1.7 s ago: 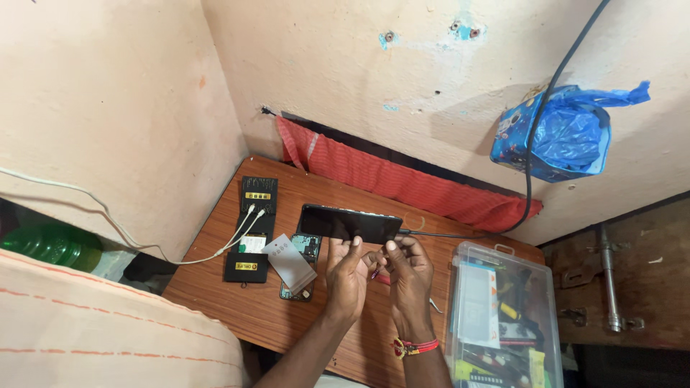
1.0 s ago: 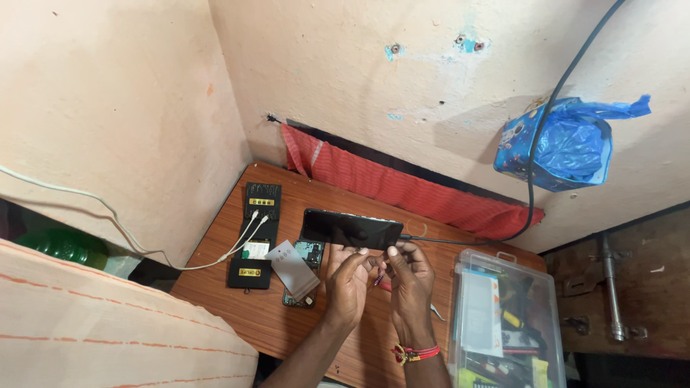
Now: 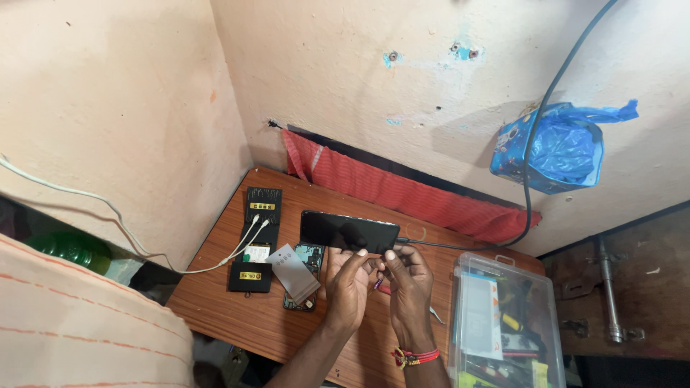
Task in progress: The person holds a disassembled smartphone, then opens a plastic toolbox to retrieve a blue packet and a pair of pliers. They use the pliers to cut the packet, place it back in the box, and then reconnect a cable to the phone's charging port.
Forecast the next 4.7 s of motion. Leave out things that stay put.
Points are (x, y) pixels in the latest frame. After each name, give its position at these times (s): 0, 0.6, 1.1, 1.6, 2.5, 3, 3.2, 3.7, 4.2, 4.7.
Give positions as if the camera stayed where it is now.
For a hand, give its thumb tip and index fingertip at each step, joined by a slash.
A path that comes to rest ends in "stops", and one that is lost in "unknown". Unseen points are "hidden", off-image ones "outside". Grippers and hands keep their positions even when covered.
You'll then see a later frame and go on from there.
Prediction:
black disassembled smartphone with attached cable: (349, 232) (348, 235) (350, 238) (348, 247) (340, 259) (358, 257) (371, 241) (367, 243) stops
left hand: (364, 251)/(357, 228) (363, 251)/(357, 236) (350, 247)/(356, 235) (330, 237)/(344, 228) (331, 253)/(353, 225) (333, 253)/(357, 228) (319, 244)/(362, 232) (303, 233)/(350, 233) stops
right hand: (390, 253)/(390, 248) (389, 255)/(391, 251) (384, 260)/(387, 255) (380, 264)/(380, 254) (377, 279)/(383, 264) (393, 268)/(393, 259) (401, 260)/(401, 255) (404, 262)/(402, 256) (399, 266)/(398, 259) (398, 265)/(396, 259)

